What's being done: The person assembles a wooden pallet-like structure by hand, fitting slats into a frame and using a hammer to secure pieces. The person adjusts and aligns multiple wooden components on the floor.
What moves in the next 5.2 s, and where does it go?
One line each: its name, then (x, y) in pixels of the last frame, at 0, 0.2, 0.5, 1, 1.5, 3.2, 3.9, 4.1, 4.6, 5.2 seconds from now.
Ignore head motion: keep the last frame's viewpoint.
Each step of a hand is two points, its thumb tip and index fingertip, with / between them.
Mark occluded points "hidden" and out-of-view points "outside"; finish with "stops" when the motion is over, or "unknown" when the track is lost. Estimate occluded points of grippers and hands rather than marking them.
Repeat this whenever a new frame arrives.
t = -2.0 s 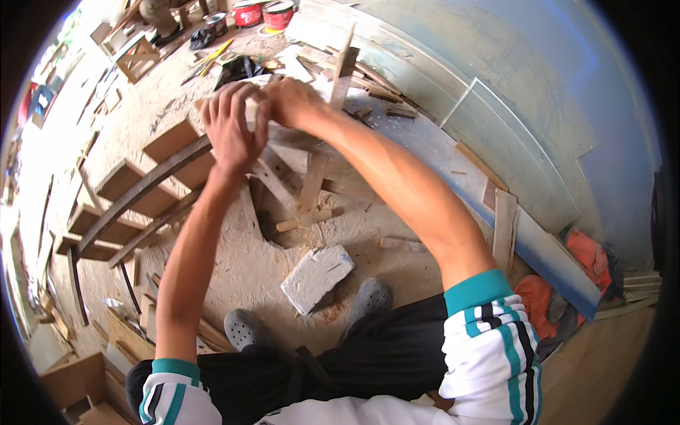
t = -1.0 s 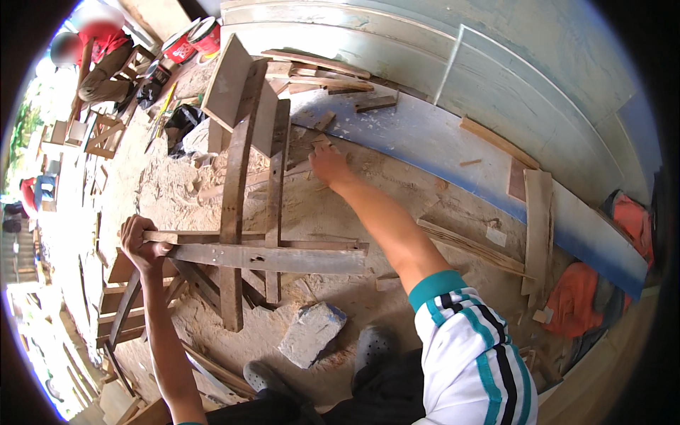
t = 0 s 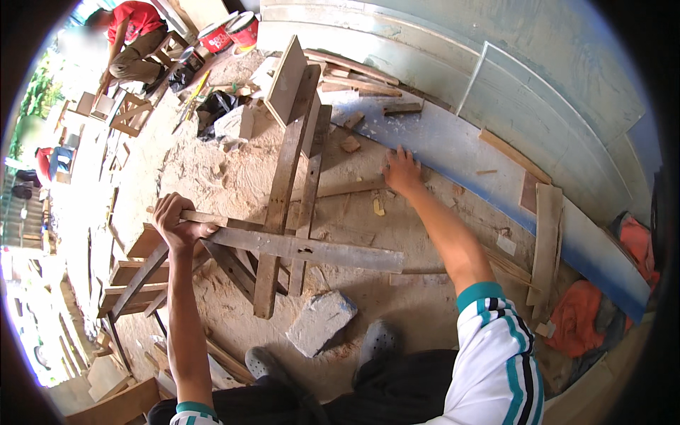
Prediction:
slatted wooden frame assembly: (212, 240) (215, 243) (207, 243) (190, 231) (200, 219) (198, 219) (197, 221) (195, 222) (192, 222) (199, 219)
left hand: (221, 225)/(188, 212) (225, 230)/(189, 213) (236, 220)/(203, 204) (212, 215)/(187, 207) (276, 254)/(254, 239) (262, 244)/(252, 229) (269, 234)/(270, 236) (265, 235)/(268, 234) (264, 231)/(266, 230) (235, 248)/(237, 247)
right hand: (384, 168)/(392, 151) (374, 183)/(377, 166) (357, 150)/(367, 149) (234, 204)/(256, 174) (233, 205)/(248, 172) (230, 204)/(247, 171) (229, 206)/(244, 177) (231, 205)/(246, 173) (231, 202)/(242, 166) (217, 201)/(226, 166)

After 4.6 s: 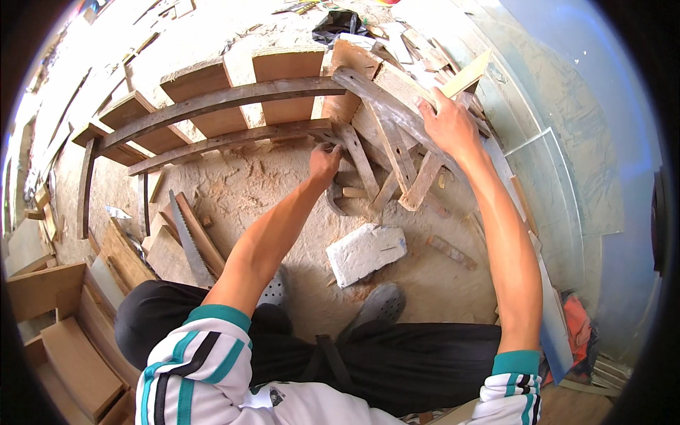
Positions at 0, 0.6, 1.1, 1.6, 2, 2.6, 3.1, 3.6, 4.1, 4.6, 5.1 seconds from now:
slatted wooden frame assembly: (336, 88) (352, 91) (341, 88) (352, 90) (349, 87) (355, 90) (362, 93) (364, 93) (360, 91) (339, 89) (340, 86)
left hand: (341, 147)/(335, 149) (311, 144)/(305, 146) (177, 180)/(175, 170) (177, 185)/(171, 170) (179, 188)/(174, 190) (138, 184)/(145, 191) (137, 167)/(150, 169) (145, 160)/(159, 171) (141, 171)/(154, 174) (177, 170)/(168, 172) (345, 148)/(320, 141)
right hand: (421, 103)/(435, 89) (407, 92)/(423, 77) (393, 79)/(410, 74) (398, 78)/(418, 76) (396, 76)/(415, 74) (396, 76)/(415, 73) (404, 79)/(423, 74) (407, 81)/(425, 76) (401, 78)/(422, 75) (382, 78)/(402, 66) (463, 112)/(470, 109)

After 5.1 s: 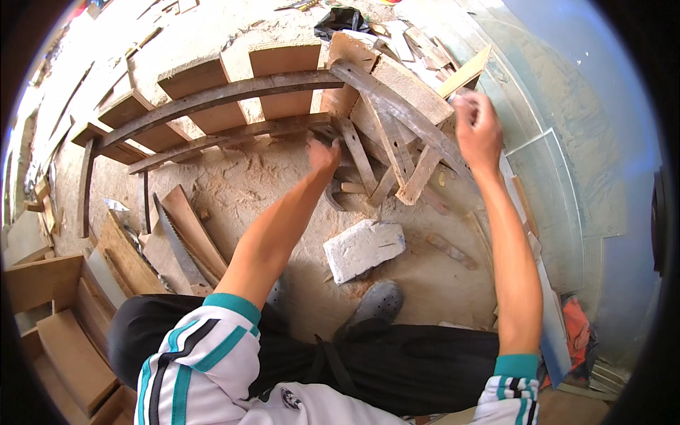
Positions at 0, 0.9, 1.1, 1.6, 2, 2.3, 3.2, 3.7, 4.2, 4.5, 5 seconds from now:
left hand: (339, 142)/(314, 135) (355, 158)/(328, 136) (346, 152)/(325, 137) (338, 142)/(330, 137) (331, 135)/(324, 134) (311, 123)/(313, 124) (319, 118)/(321, 119) (322, 113)/(324, 122) (323, 116)/(327, 120) (328, 120)/(327, 128) (288, 87)/(293, 58)
right hand: (458, 102)/(465, 99) (465, 177)/(487, 174) (462, 171)/(485, 168) (400, 207)/(406, 205) (378, 194)/(388, 184) (385, 194)/(394, 195) (375, 187)/(394, 185) (371, 184)/(393, 182) (375, 238)/(394, 227) (433, 160)/(450, 154) (417, 131)/(431, 113)

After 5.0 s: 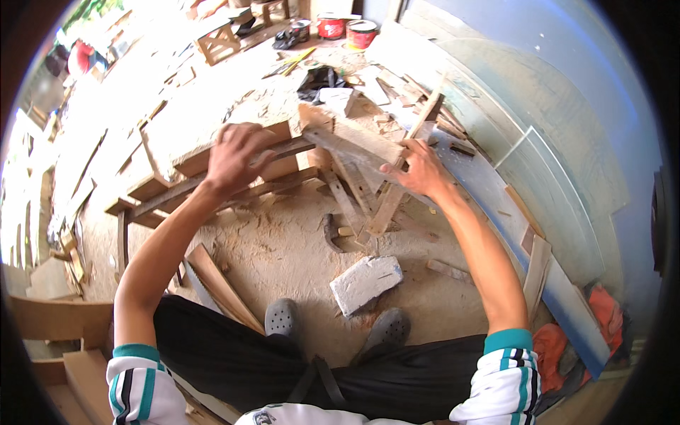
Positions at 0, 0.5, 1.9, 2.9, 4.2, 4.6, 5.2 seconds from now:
left hand: (270, 158)/(269, 135) (262, 138)/(241, 132) (258, 141)/(240, 127) (276, 169)/(254, 124) (315, 180)/(316, 187) stops
right hand: (381, 173)/(397, 152) (414, 147)/(431, 152) (404, 159)/(421, 165) (344, 145)/(370, 139) (347, 147)/(365, 127) (352, 146)/(370, 133) (351, 147)/(369, 133)

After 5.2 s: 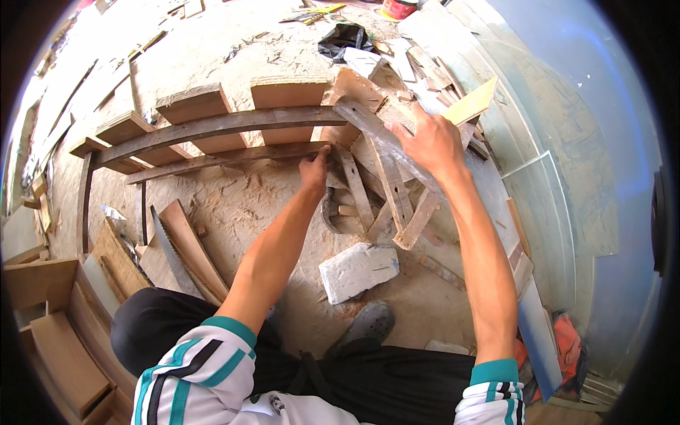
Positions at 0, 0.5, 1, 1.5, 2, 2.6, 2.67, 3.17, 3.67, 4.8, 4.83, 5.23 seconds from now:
left hand: (327, 146)/(324, 148) (327, 145)/(323, 146) (325, 145)/(321, 144) (314, 143)/(316, 146) (310, 142)/(310, 145) (309, 143)/(315, 146) (309, 143)/(315, 146) (315, 144)/(319, 150) (325, 144)/(327, 151) (327, 108)/(329, 116) (327, 108)/(329, 116) (317, 106)/(318, 117)

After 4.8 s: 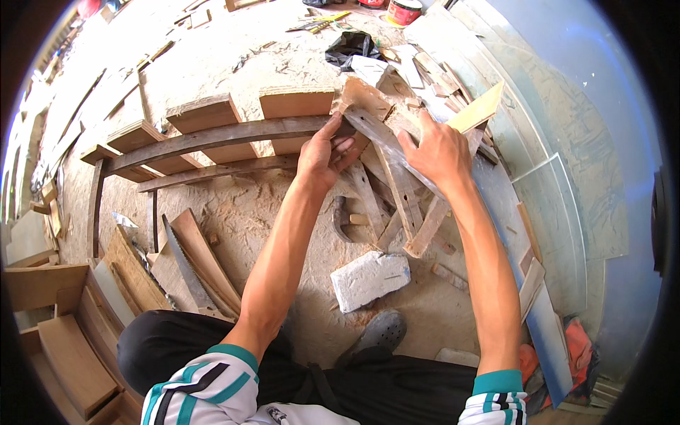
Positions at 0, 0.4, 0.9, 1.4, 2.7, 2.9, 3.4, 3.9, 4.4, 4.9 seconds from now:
metal nail: hidden hidden hidden hidden hidden hidden hidden (522, 246) (393, 274) hidden
left hand: (337, 117)/(340, 124) (327, 115)/(329, 126) (331, 117)/(331, 126) (331, 117)/(332, 129) (327, 159)/(329, 154) (327, 158)/(330, 154) (328, 164)/(330, 151) (332, 193)/(332, 170) (332, 209)/(329, 199) (359, 244)/(364, 237)
right hand: (405, 131)/(424, 123) (404, 131)/(423, 120) (404, 131)/(423, 120) (402, 133)/(421, 121) (395, 133)/(409, 125) (394, 133)/(408, 125) (393, 122)/(412, 112) (479, 239)/(479, 244) (398, 283)/(393, 274) (365, 251)/(369, 246)

